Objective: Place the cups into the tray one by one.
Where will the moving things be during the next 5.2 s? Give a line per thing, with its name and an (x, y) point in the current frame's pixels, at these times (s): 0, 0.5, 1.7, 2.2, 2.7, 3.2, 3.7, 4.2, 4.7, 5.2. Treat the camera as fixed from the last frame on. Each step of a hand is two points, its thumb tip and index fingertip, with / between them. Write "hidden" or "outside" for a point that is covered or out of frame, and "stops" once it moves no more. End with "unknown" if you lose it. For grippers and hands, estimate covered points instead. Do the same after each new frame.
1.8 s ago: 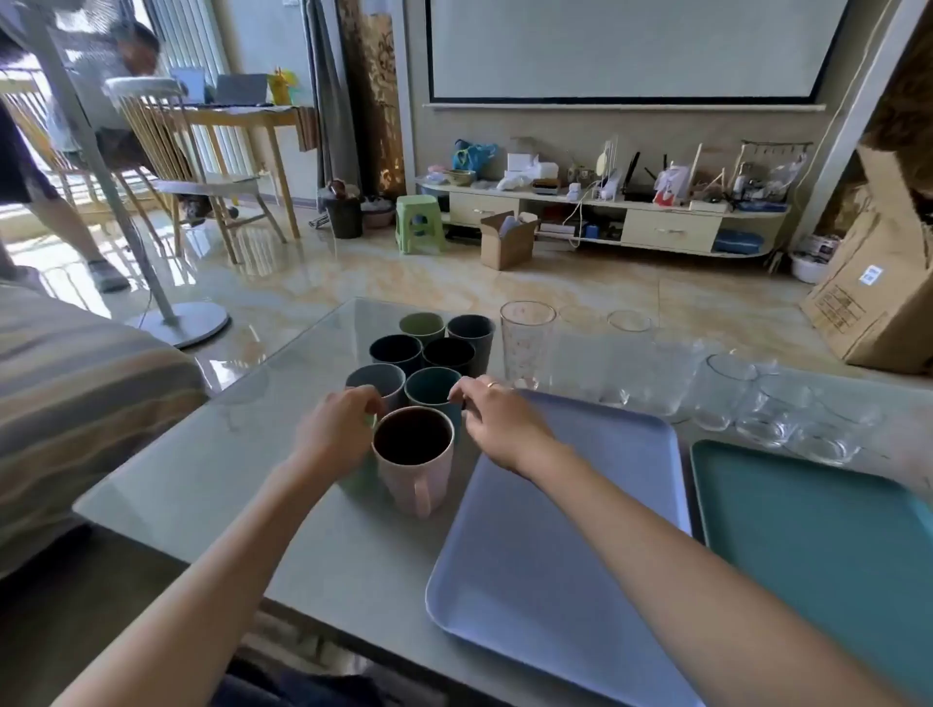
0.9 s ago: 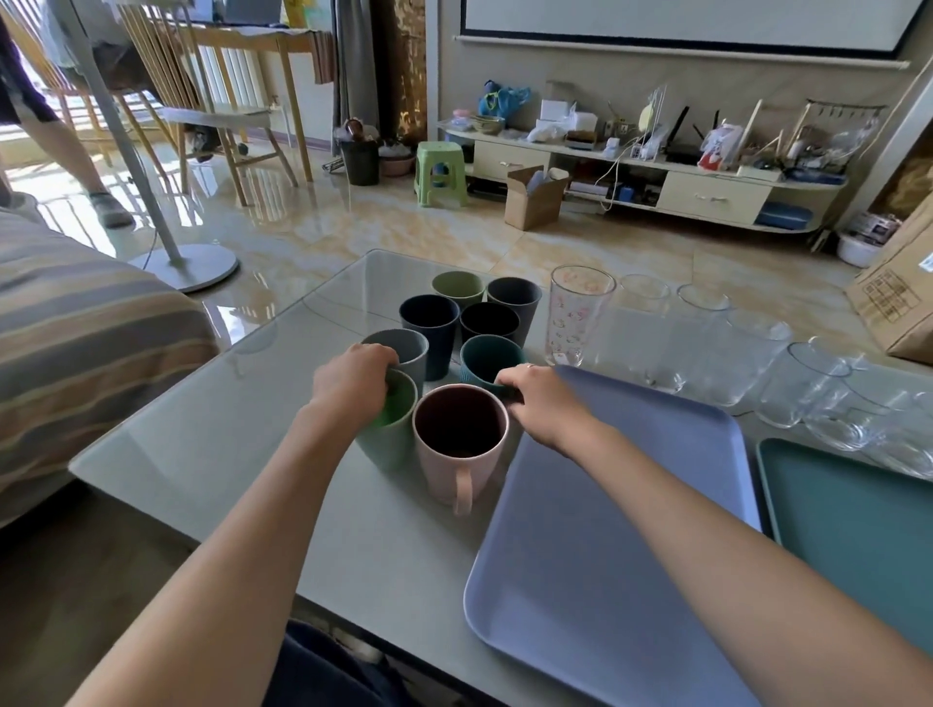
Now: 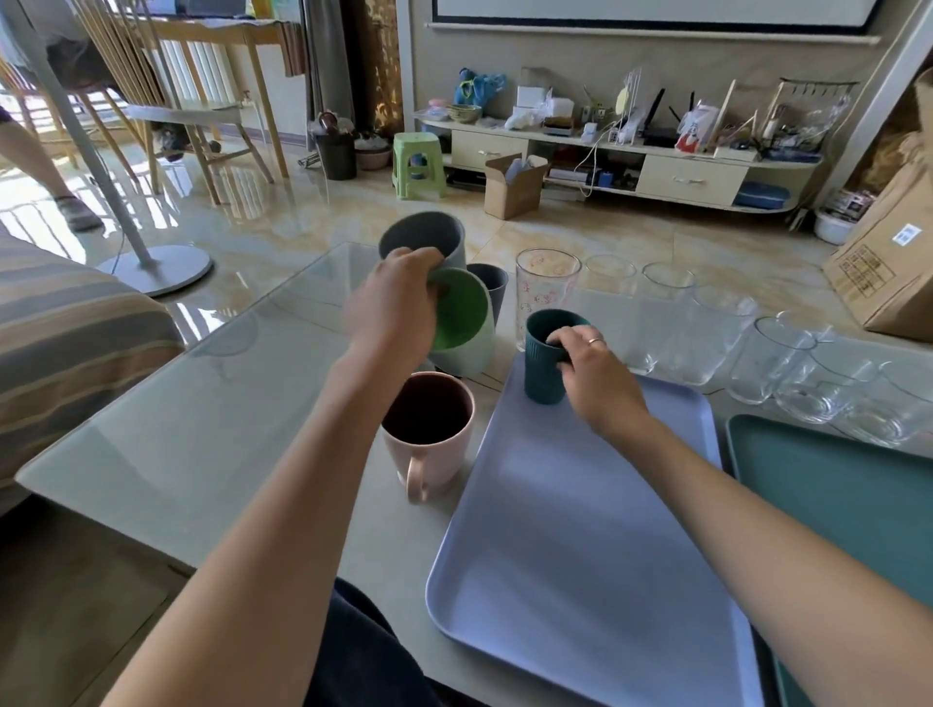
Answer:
teal cup: (550, 354) (560, 338) stops
mint green cup: (459, 321) (510, 361) (542, 397) (545, 382) stops
gray-blue ribbed cup: (424, 245) (488, 278) (494, 315) (552, 371) (536, 452) (525, 454) (523, 447) stops
left hand: (428, 266)/(439, 257) (493, 306)/(489, 314) (505, 295)/(482, 309) (569, 358)/(549, 354) (426, 397)/(438, 368) (407, 382)/(428, 378) (403, 377)/(423, 374) (375, 316)/(401, 307) (371, 333)/(397, 303) (386, 306)/(388, 308)
right hand: (569, 360)/(553, 341) (468, 416)/(511, 338) (524, 426)/(594, 380) (516, 387)/(563, 348) (505, 493)/(546, 452) (493, 492)/(533, 442) (492, 488)/(533, 440) (541, 351)/(552, 337) (462, 335)/(450, 326) (473, 312)/(451, 317)

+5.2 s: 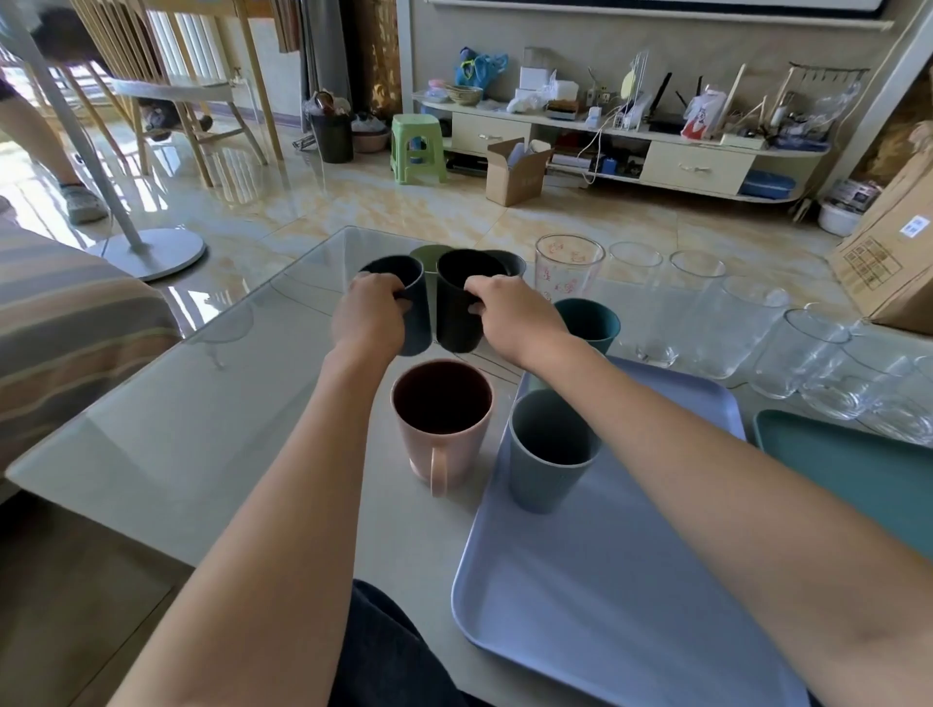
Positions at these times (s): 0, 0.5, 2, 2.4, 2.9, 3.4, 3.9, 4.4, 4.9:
black cup: (465, 299) (575, 275) (536, 544) stops
navy blue cup: (402, 302) (491, 273) (724, 381) (716, 360) (660, 364) (664, 371) stops
dark gray cup: (507, 265) (507, 265) (507, 265) (507, 265) (507, 265) (507, 265) (498, 291) (491, 264) (788, 281)
olive green cup: (430, 261) (430, 261) (430, 261) (430, 261) (430, 261) (430, 261) (450, 288) (438, 247) (700, 215)
left hand: (400, 294)/(402, 296) (447, 221)/(441, 214) (655, 311)/(635, 310) (615, 306)/(626, 278) (569, 356)/(566, 323) (546, 312)/(544, 305) (443, 287)/(456, 270) (434, 245)/(435, 257) (687, 212)/(672, 214)
right hand: (495, 301)/(471, 306) (615, 302)/(604, 277) (616, 386)/(671, 308) (657, 369)/(708, 325) (621, 390)/(663, 352) (641, 369)/(710, 330) (510, 277)/(496, 240) (516, 271)/(500, 269) (795, 298)/(790, 301)

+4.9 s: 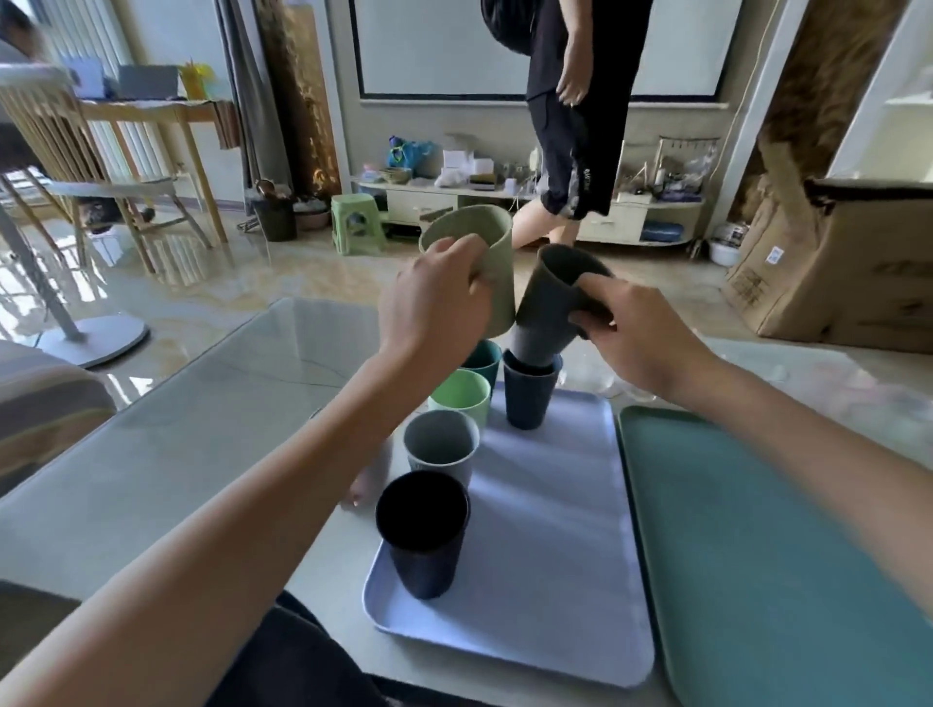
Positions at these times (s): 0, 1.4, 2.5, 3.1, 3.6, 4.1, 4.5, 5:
dark gray cup: (554, 303) (524, 409) stops
olive green cup: (478, 267) (587, 451) (528, 474) (514, 483) stops
pink mug: (370, 474) (370, 474) (370, 474) (370, 474) (350, 454) (337, 429) (351, 363) (504, 404)
left hand: (482, 265)/(478, 267) (543, 375)/(535, 354) (417, 435)/(423, 417) (372, 395)/(382, 399) (343, 426)/(324, 393) (288, 414)/(300, 410) (300, 349)/(317, 342) (427, 445)/(410, 437)
right hand: (576, 315)/(572, 317) (569, 484)/(591, 428) (515, 516)/(540, 460) (548, 478)/(567, 420) (507, 422)/(506, 419) (428, 408)/(427, 406) (376, 367)/(391, 375) (583, 403)/(574, 423)

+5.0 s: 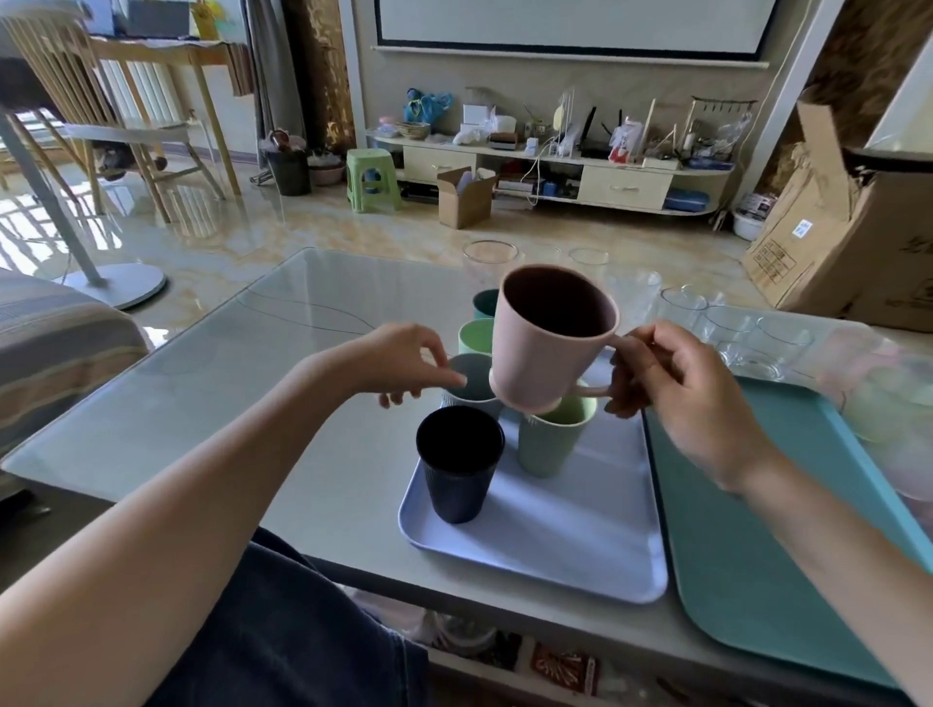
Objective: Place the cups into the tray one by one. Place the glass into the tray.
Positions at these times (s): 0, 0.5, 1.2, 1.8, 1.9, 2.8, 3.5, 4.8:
olive green cup: (553, 431) (553, 431) (553, 431) (553, 431) (553, 431) (553, 397) stops
pink mug: (548, 337) (596, 432) (549, 482) (541, 477) stops
glass with pink pattern: (490, 264) (490, 264) (490, 264) (490, 264) (490, 264) (490, 264) (490, 264) (465, 257)
left hand: (463, 381)/(446, 375) (459, 406)/(458, 399) (449, 411)/(456, 397) (454, 410)/(461, 400) (458, 407)/(461, 402) (460, 396)/(449, 401) (464, 379)/(455, 383) (454, 264)/(460, 253)
right hand: (625, 338)/(612, 360) (690, 435)/(667, 462) (609, 500)/(615, 521) (608, 430)/(586, 401) (601, 423)/(582, 404) (574, 419)/(572, 416) (579, 418)/(574, 401) (450, 260)/(454, 206)

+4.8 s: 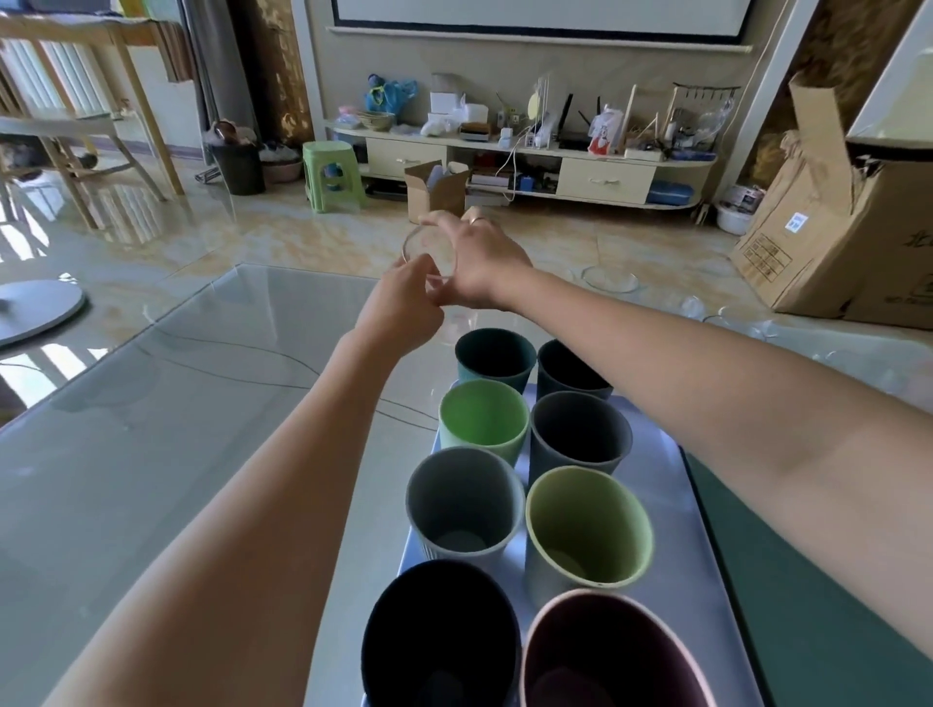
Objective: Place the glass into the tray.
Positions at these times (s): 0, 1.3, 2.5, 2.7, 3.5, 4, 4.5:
glass with pink pattern: (442, 284) (680, 391) (701, 381) stops
slim clear glass: (545, 300) (545, 300) (545, 300) (548, 300) (702, 222) (767, 459) (689, 465)
frosted textured glass: (639, 325) (639, 325) (639, 325) (634, 318) (801, 267) (803, 514) (761, 544)
left hand: (426, 298)/(434, 280) (610, 385)/(598, 400) (554, 333)/(545, 254) (574, 318)/(550, 267) (760, 204)/(726, 76) (840, 467)/(802, 345) (750, 484)/(717, 378)
right hand: (420, 291)/(423, 215) (632, 390)/(657, 296) (658, 352)/(637, 268) (646, 354)/(631, 287) (853, 294)/(893, 173) (932, 614)/(922, 441) (852, 623)/(836, 462)

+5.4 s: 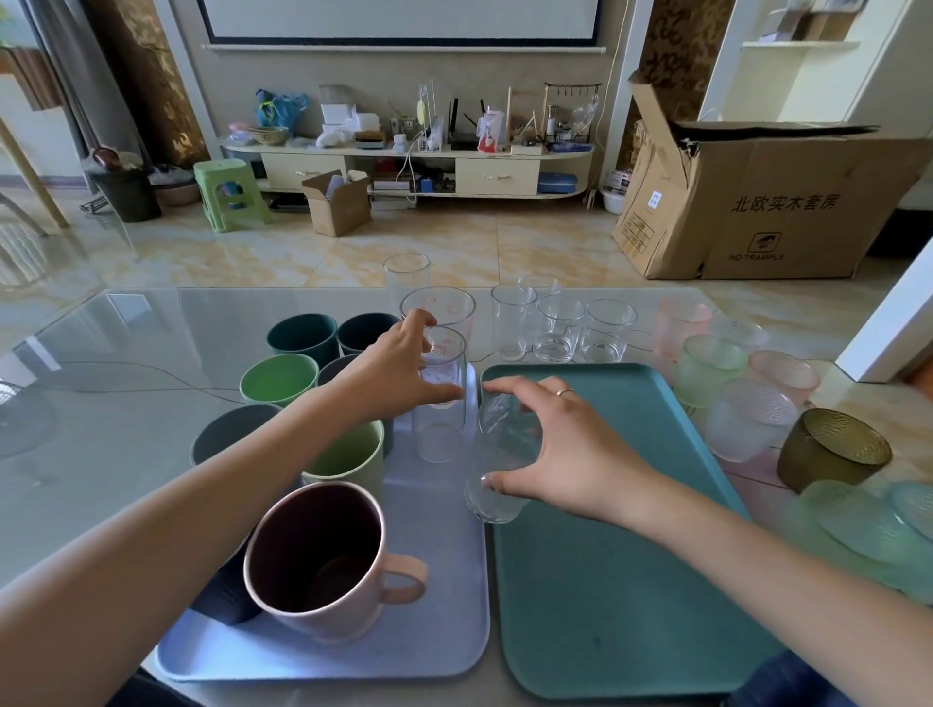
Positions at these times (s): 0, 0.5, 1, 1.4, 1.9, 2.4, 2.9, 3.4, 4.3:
frosted textured glass: (504, 456) (493, 453) (449, 447) (436, 451) stops
tall clear glass: (407, 280) (407, 280) (407, 280) (407, 280) (407, 280) (407, 280) (401, 272) (396, 249) (502, 476)
left hand: (467, 390)/(438, 319) (472, 391)/(439, 320) (399, 380)/(386, 341) (392, 458)/(377, 450) (385, 454)/(375, 447) (372, 414)/(370, 408) (387, 282)/(403, 249) (395, 260)/(392, 241) (427, 408)/(443, 286)
right hand: (481, 477)/(478, 376) (468, 473)/(464, 371) (422, 470)/(444, 371) (407, 474)/(433, 371) (405, 484)/(425, 380) (414, 378)/(445, 328) (393, 291)/(416, 235) (385, 254)/(397, 216) (480, 451)/(500, 350)

